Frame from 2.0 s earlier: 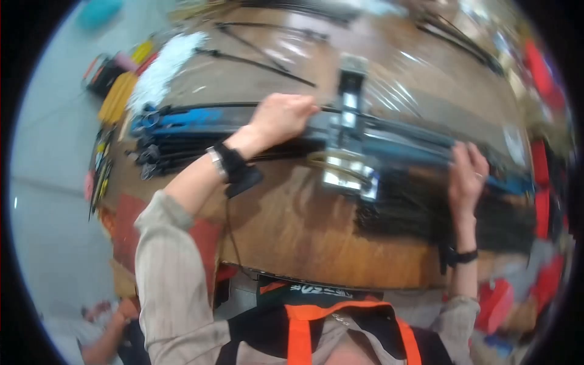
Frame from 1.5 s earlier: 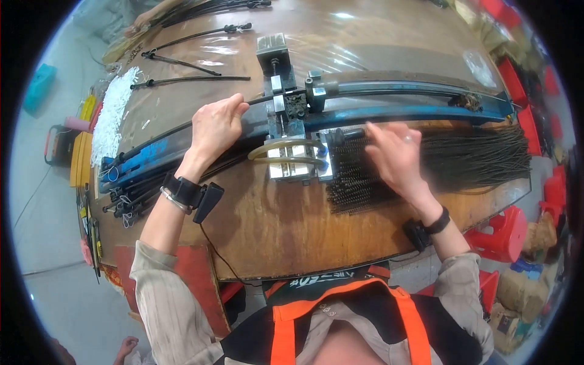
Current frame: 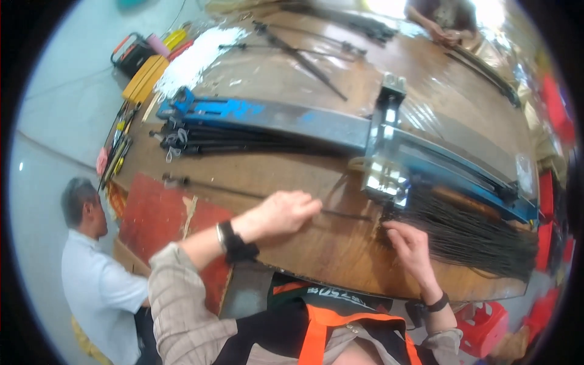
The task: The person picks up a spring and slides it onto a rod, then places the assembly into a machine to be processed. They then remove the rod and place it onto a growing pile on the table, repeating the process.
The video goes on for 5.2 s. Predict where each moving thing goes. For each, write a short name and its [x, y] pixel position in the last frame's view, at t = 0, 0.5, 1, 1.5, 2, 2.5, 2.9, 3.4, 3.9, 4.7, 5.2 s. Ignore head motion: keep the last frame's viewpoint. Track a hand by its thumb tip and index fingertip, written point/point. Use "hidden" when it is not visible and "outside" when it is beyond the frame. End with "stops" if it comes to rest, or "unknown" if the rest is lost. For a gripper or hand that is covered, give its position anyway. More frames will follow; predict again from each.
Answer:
black rod with end fitting: [265, 197] [300, 226] [418, 253] [454, 187] [474, 201] [477, 190] [435, 168] [332, 53] [222, 107] [242, 104] [277, 101]
long coil spring: [447, 251] [467, 264] [455, 262] [459, 224] [487, 241] [486, 225] [480, 218] [475, 110] [358, 29] [400, 121] [434, 148]
left hand: [309, 213]/[311, 208] [353, 241]/[352, 233] [363, 234]/[378, 228] [407, 177]/[429, 174] [437, 187]/[453, 187] [435, 178]/[453, 176] [445, 196]/[464, 196] [357, 58]/[365, 41] [235, 106]/[237, 90] [271, 107]/[279, 99] [364, 122]/[353, 119]
right hand: [390, 235]/[387, 226] [405, 247]/[402, 239] [418, 250]/[427, 235] [456, 233]/[471, 220] [492, 230]/[503, 224] [478, 226]/[491, 216] [479, 233]/[486, 221] [453, 172]/[449, 165] [372, 112]/[373, 109] [474, 159]/[470, 155] [491, 176]/[492, 175]

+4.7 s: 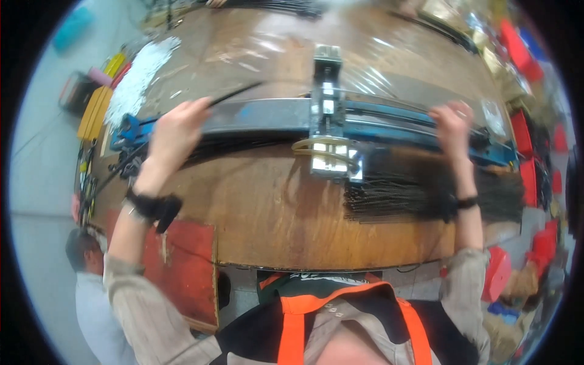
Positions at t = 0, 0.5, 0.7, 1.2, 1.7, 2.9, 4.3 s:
black rod with end fitting: [173, 119] [218, 101] [218, 102] [224, 101] [228, 103] [248, 61] [248, 61]
long coil spring: [351, 91] [394, 111] [395, 110] [399, 112] [359, 104] hidden hidden
left hand: [209, 110]/[215, 100] [310, 101]/[298, 100] [314, 98]/[300, 102] [317, 101]/[307, 102] [307, 101]/[300, 102] [305, 143]/[300, 138] [252, 199]/[249, 183]
right hand: [440, 116]/[435, 113] [461, 130]/[462, 129] [462, 131]/[463, 130] [462, 134]/[463, 130] [404, 163]/[407, 150] [380, 211]/[381, 206] [370, 212]/[372, 208]

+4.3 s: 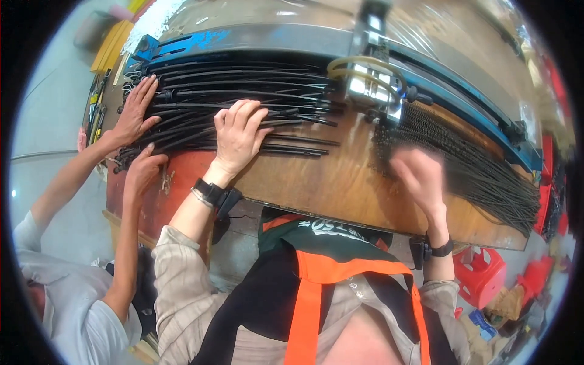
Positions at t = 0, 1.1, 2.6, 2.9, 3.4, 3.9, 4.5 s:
black rod with end fitting: hidden [253, 166] [446, 81] [437, 78] [445, 88] [430, 84] [396, 39]
long coil spring: hidden hidden [503, 183] [505, 165] [497, 161] [495, 172] [479, 148]
left hand: [267, 128]/[266, 109] [313, 165]/[323, 151] [447, 92]/[478, 100] [448, 100]/[466, 100] [450, 110]/[468, 109] [438, 99]/[454, 100] [399, 56]/[429, 57]
right hand: [395, 162]/[397, 159] [399, 162]/[397, 152] [514, 172]/[523, 175] [507, 160]/[515, 161] [513, 155]/[513, 157] [516, 176]/[513, 177] [478, 154]/[484, 145]

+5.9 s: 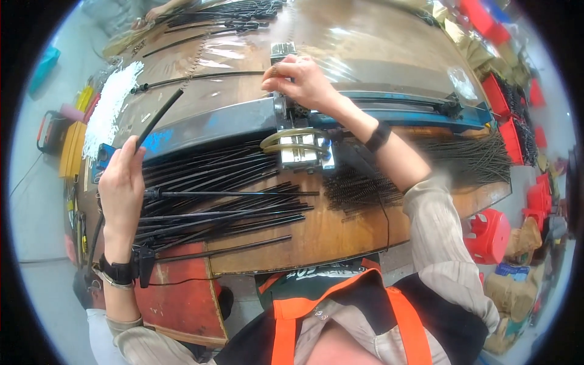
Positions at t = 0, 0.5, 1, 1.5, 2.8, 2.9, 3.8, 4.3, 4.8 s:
black rod with end fitting: [128, 157] [151, 143] [186, 120] [185, 119] [185, 86] [183, 82] [194, 78] [200, 76] [200, 76]
black rod with end fitting: hidden hidden hidden hidden hidden hidden [238, 247] [274, 266] [293, 254]
long coil spring: [233, 23] [317, 87] [358, 95] [357, 96] hidden hidden hidden hidden hidden
long coil spring: hidden hidden hidden hidden hidden hidden [413, 195] [422, 200] [428, 209]
left hand: [138, 149]/[135, 134] [178, 133]/[178, 124] [273, 101]/[261, 103] [273, 101]/[266, 103] [228, 86]/[223, 84] [224, 86]/[220, 84] [320, 212]/[315, 208] [319, 246]/[321, 238] [331, 238]/[333, 231]
right hand: [262, 84]/[264, 82] [398, 90]/[395, 88] [429, 99]/[430, 97] [429, 99]/[429, 97] [350, 186]/[357, 173] [350, 189]/[357, 177] [361, 200]/[360, 196] [365, 215]/[361, 200] [372, 215]/[368, 200]

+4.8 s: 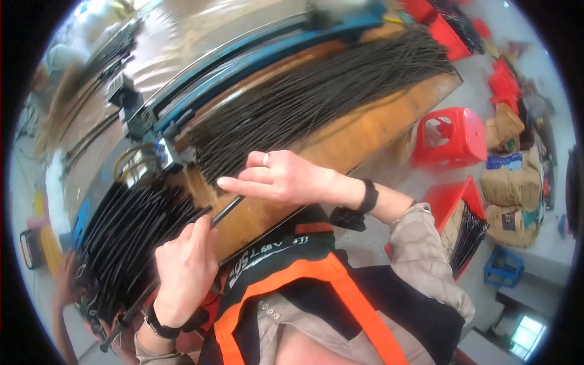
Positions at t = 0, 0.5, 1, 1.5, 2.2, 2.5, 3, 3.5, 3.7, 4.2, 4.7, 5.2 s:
black rod with end fitting: [173, 266] [139, 153] [184, 106] [190, 107] [194, 111] [195, 115] [168, 114] [140, 140] [137, 144] [139, 168] [97, 184] [40, 215]
long coil spring: [324, 146] [337, 85] [344, 77] [346, 64] [349, 78] [343, 71] [322, 68] [292, 72] [288, 85] [278, 95] [222, 87] [127, 63]
left hand: [210, 233]/[208, 226] [184, 135]/[187, 119] [204, 102]/[221, 77] [217, 102]/[228, 79] [223, 110]/[237, 89] [224, 112]/[239, 87] [195, 110]/[209, 90] [161, 130]/[176, 108] [156, 140]/[173, 113] [147, 160]/[166, 126] [113, 167]/[120, 139] [42, 210]/[36, 199]
right hand: [256, 185]/[227, 178] [278, 116]/[273, 90] [322, 65]/[323, 49] [355, 46]/[359, 44] [363, 46]/[367, 57] [335, 59]/[341, 67] [298, 69]/[302, 69] [267, 88]/[270, 81] [252, 99]/[255, 88] [265, 94]/[262, 79] [253, 93]/[246, 82] [113, 99]/[113, 101]

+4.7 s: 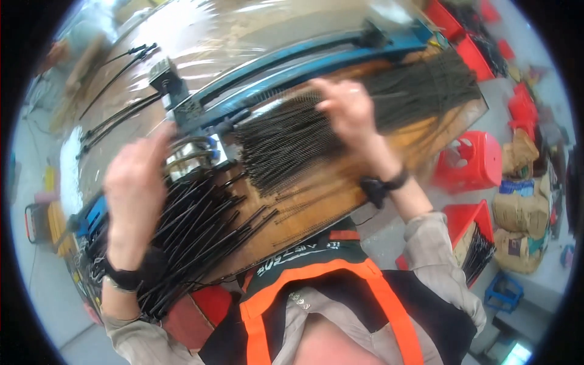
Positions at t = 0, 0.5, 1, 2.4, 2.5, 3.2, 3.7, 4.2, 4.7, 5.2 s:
black rod with end fitting: [137, 169] [58, 193] [73, 211] [77, 206] [79, 210] [82, 212] [116, 168] [114, 173] [121, 162] [129, 142]
long coil spring: [287, 89] [187, 43] [107, 75] [89, 94] [90, 93] [185, 90] [267, 67] [249, 76] [199, 99] hidden
left hand: [157, 153]/[170, 124] [61, 189]/[54, 176] [76, 204]/[71, 194] [82, 195]/[76, 186] [83, 198]/[77, 188] [88, 202]/[85, 190] [163, 127]/[158, 129] [164, 124]/[161, 129] [160, 126]/[156, 130] [150, 119]/[148, 122]
right hand: [318, 102]/[312, 89] [165, 80]/[162, 82] [145, 113]/[148, 113] [158, 97]/[161, 92] [157, 106]/[158, 99] [277, 47]/[271, 50] [346, 38]/[347, 36] [331, 48]/[322, 38] [278, 118]/[266, 106] [266, 128]/[265, 112]

